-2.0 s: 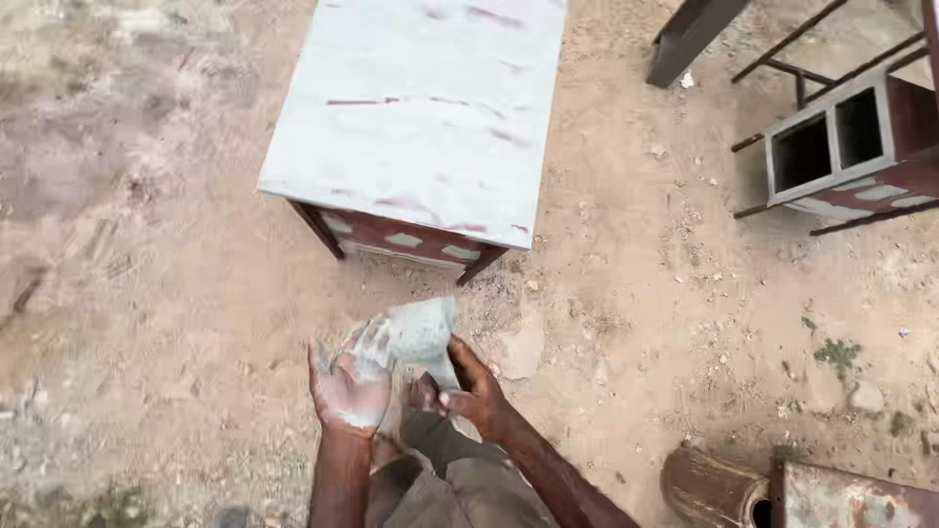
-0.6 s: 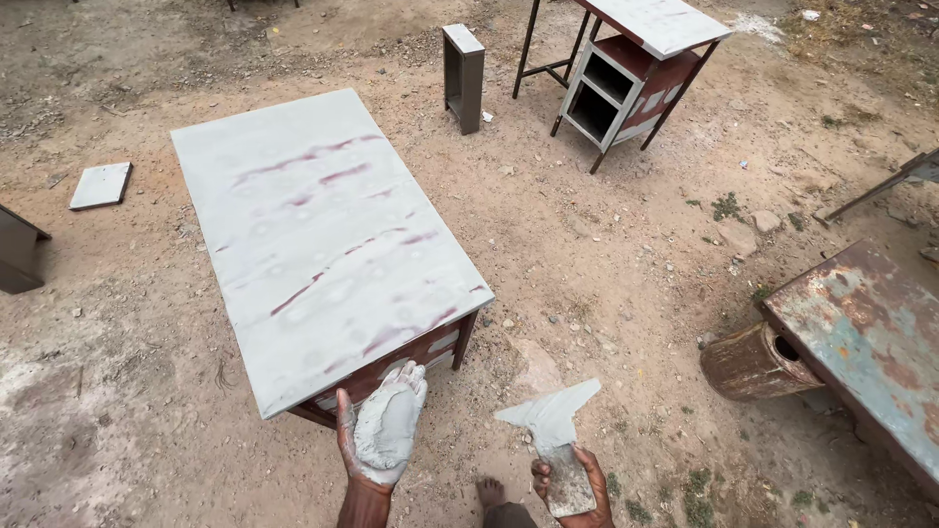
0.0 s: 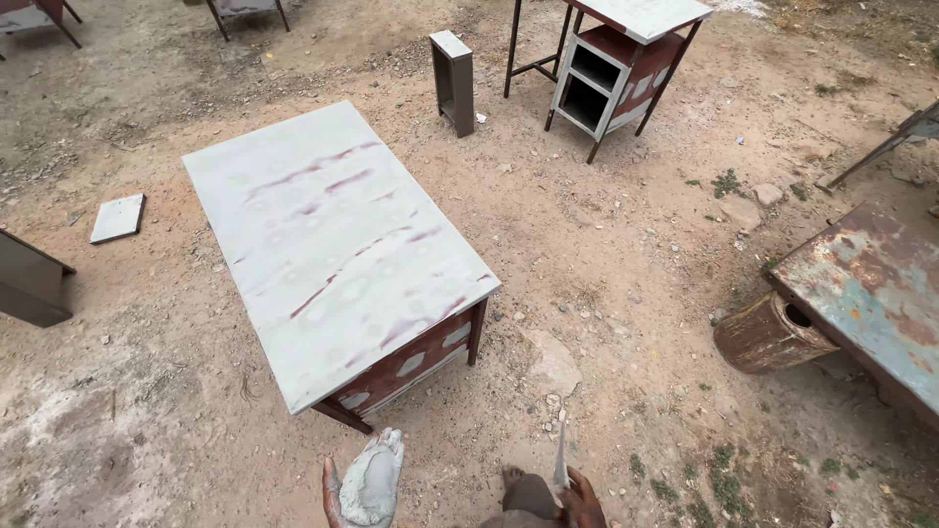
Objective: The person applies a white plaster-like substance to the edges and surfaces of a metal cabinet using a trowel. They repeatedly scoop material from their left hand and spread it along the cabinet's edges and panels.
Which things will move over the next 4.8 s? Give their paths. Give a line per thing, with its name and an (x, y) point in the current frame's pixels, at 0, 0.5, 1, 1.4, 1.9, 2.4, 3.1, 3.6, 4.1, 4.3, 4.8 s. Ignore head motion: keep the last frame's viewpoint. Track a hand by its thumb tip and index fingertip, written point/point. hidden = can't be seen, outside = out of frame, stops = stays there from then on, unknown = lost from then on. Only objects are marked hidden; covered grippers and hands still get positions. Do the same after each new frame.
T-shaped metal putty trowel: (562, 458) (666, 267) (590, 318) (570, 369) (565, 375) (520, 460) (512, 347) (491, 326) (492, 336) (478, 333) (494, 340)
lump of grey-white putty: (373, 481) (372, 479) (378, 479) (395, 476) (422, 468) (488, 458) outside outside outside outside outside
left hand: (325, 445)/(377, 426) (328, 446)/(382, 430) (335, 450)/(388, 435) (357, 438)/(405, 428) (386, 426)/(427, 419) (486, 406)/(495, 435) (417, 516)/(452, 507) outside outside outside outside/(459, 527)
right hand: (564, 458)/(565, 452) (687, 307)/(651, 267) (621, 334)/(587, 320) (597, 379)/(567, 372) (583, 385)/(565, 368) (552, 498)/(528, 470) (511, 377)/(520, 348) (485, 349)/(499, 329) (478, 362)/(496, 340) (470, 357)/(488, 338) (482, 360)/(496, 340)

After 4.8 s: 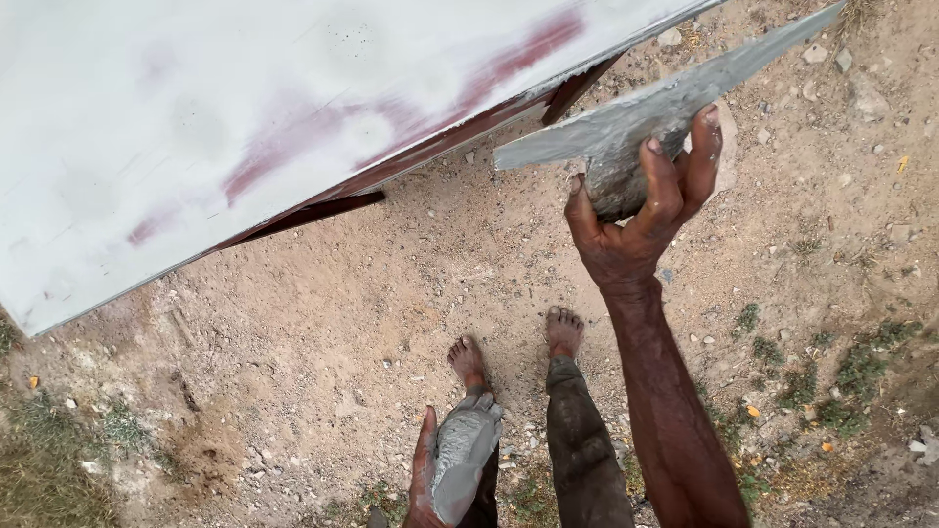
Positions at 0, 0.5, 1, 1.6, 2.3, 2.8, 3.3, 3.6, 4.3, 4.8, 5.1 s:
T-shaped metal putty trowel: (634, 135) (608, 96) (618, 109) (672, 315) (628, 262) (617, 145) (664, 441) outside outside outside outside
lump of grey-white putty: (464, 455) (467, 454) (469, 450) (449, 373) (403, 406) (369, 501) (401, 478) outside outside outside outside
left hand: (428, 406)/(475, 396) (433, 403)/(482, 396) (431, 402)/(478, 391) (374, 344)/(456, 296) (302, 382)/(401, 304) (317, 462)/(376, 425) (304, 421)/(437, 380) outside/(451, 515) outside outside outside/(104, 518)
right hand: (583, 172)/(641, 147) (573, 139)/(623, 121) (584, 162)/(640, 130) (734, 372)/(654, 310) (606, 341)/(640, 267) (579, 229)/(640, 159) (770, 520)/(665, 418) outside/(624, 496) outside outside outside

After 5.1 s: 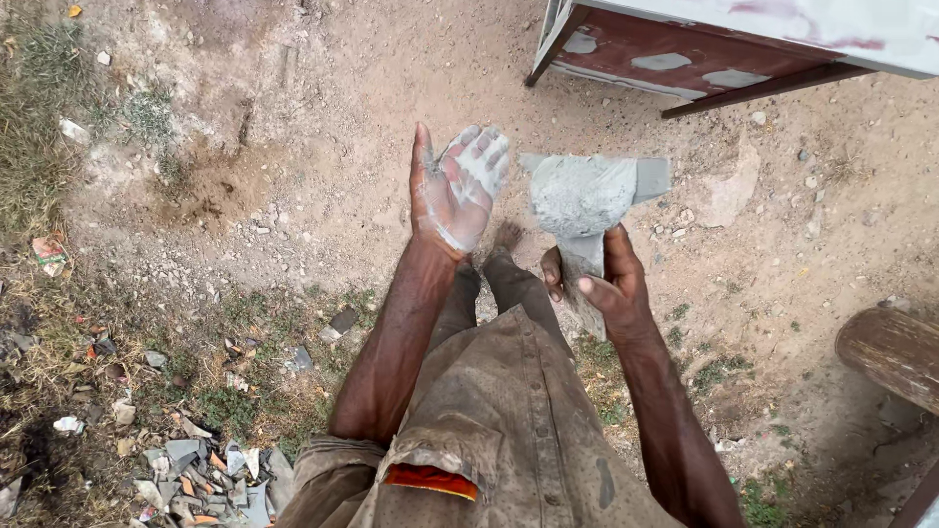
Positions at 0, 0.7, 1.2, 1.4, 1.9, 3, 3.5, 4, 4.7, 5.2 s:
T-shaped metal putty trowel: (584, 220) (552, 230) (600, 172) (597, 95) (592, 57) (614, 85) (614, 65) (617, 74) (581, 151) (533, 201)
lump of grey-white putty: (578, 195) (510, 201) (437, 200) (410, 240) (389, 258) (404, 251) (410, 249) (414, 246) (444, 180) (491, 147)
left hand: (417, 126)/(484, 122) (505, 145)/(521, 176) (416, 154)/(456, 163) (392, 202)/(427, 210) (373, 225)/(405, 234) (388, 214)/(418, 225) (393, 213)/(423, 224) (401, 213)/(432, 220) (420, 140)/(459, 144) (451, 106)/(502, 99)
right hand: (578, 279)/(576, 215) (569, 273)/(567, 227) (596, 201)/(603, 176) (560, 131)/(604, 107) (552, 75)/(591, 71) (577, 103)/(614, 96) (580, 81)/(614, 78) (577, 97)/(614, 90) (576, 182)/(580, 156) (526, 242)/(538, 196)

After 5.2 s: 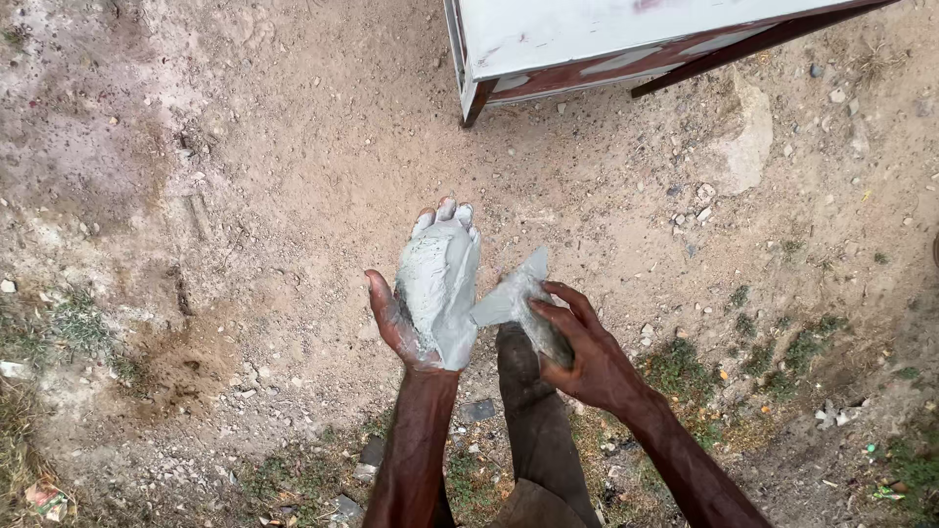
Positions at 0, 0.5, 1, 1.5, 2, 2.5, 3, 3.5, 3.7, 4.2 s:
T-shaped metal putty trowel: (525, 304) (652, 124) (381, 294) (465, 289) (349, 142) (320, 45) (356, 160) (444, 118) (447, 117) (425, 129)
lump of grey-white putty: (440, 289) (403, 389) (296, 403) (220, 289) outside outside outside outside outside outside
left hand: (361, 271)/(430, 210) (347, 366)/(398, 328) (211, 401)/(280, 331) (67, 241)/(254, 183) outside outside outside outside outside outside
right hand: (538, 361)/(529, 295) (678, 200)/(670, 139) (420, 378)/(382, 292) (491, 341)/(481, 263) (385, 184)/(334, 159) (312, 131)/(288, 49) (280, 139)/(345, 176) (420, 94)/(427, 122) (428, 97)/(432, 126) (401, 95)/(403, 132)

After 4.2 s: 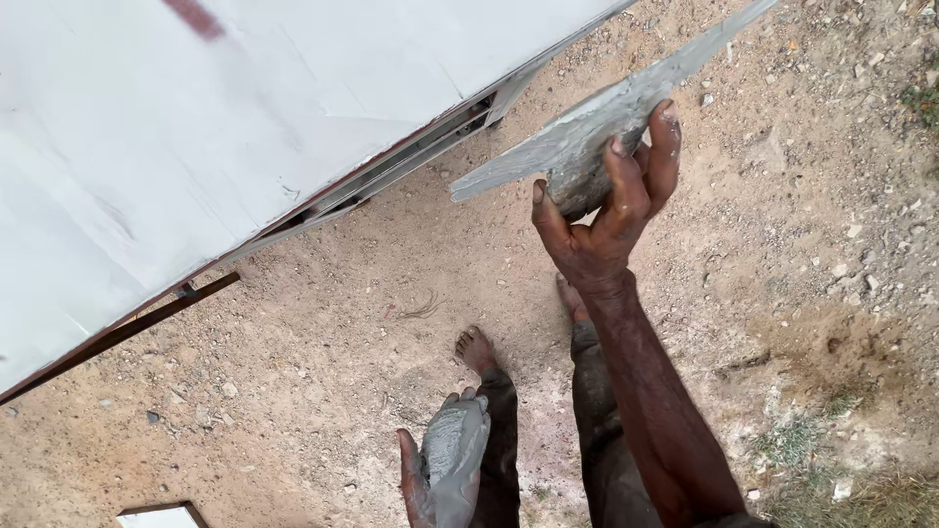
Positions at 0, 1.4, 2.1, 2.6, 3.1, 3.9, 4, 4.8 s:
T-shaped metal putty trowel: (590, 135) (571, 129) (588, 132) (547, 108) (566, 119) (619, 381) (508, 413) (436, 215)
lump of grey-white putty: (453, 455) (460, 446) (462, 445) (463, 444) (464, 439) (472, 377) (471, 337) (369, 505)
left hand: (397, 432)/(452, 401) (406, 423)/(458, 395) (410, 416)/(461, 389) (409, 417)/(463, 387) (405, 416)/(475, 388) (372, 360)/(456, 291) (363, 382)/(445, 295) (311, 479)/(368, 431)
right hand: (543, 184)/(616, 158) (523, 171)/(583, 147) (533, 172)/(594, 143) (502, 155)/(560, 127) (521, 168)/(582, 139) (619, 488)/(576, 378) (557, 486)/(546, 410) (417, 312)/(456, 223)

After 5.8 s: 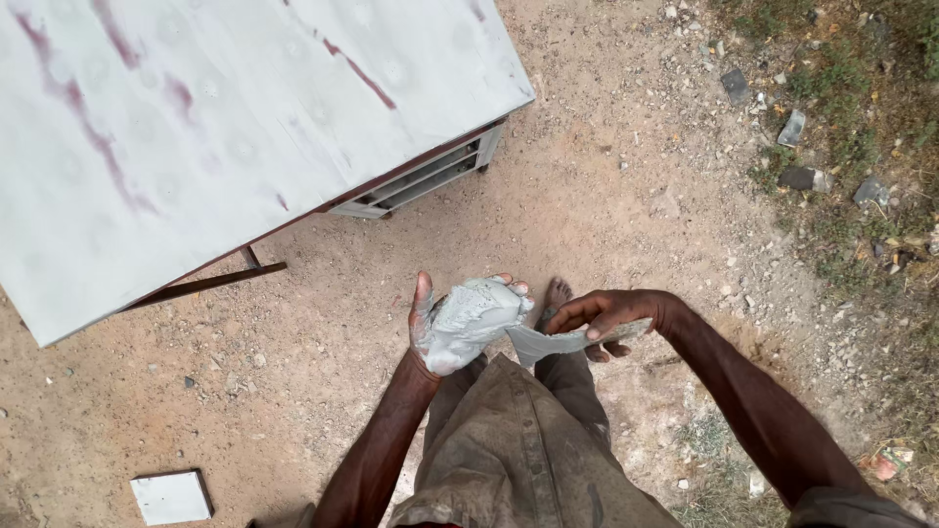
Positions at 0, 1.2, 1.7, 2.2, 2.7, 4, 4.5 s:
T-shaped metal putty trowel: (558, 342) outside outside outside outside (523, 35) (413, 3)
lump of grey-white putty: (471, 320) outside outside outside outside (481, 69) (528, 126)
left hand: (415, 269)/(507, 277) outside outside outside (625, 28)/(578, 14) (456, 77)/(452, 63) (504, 137)/(501, 118)
right hand: (587, 339)/(552, 331) outside/(801, 9) outside outside outside (535, 21)/(516, 41) (435, 17)/(409, 3)

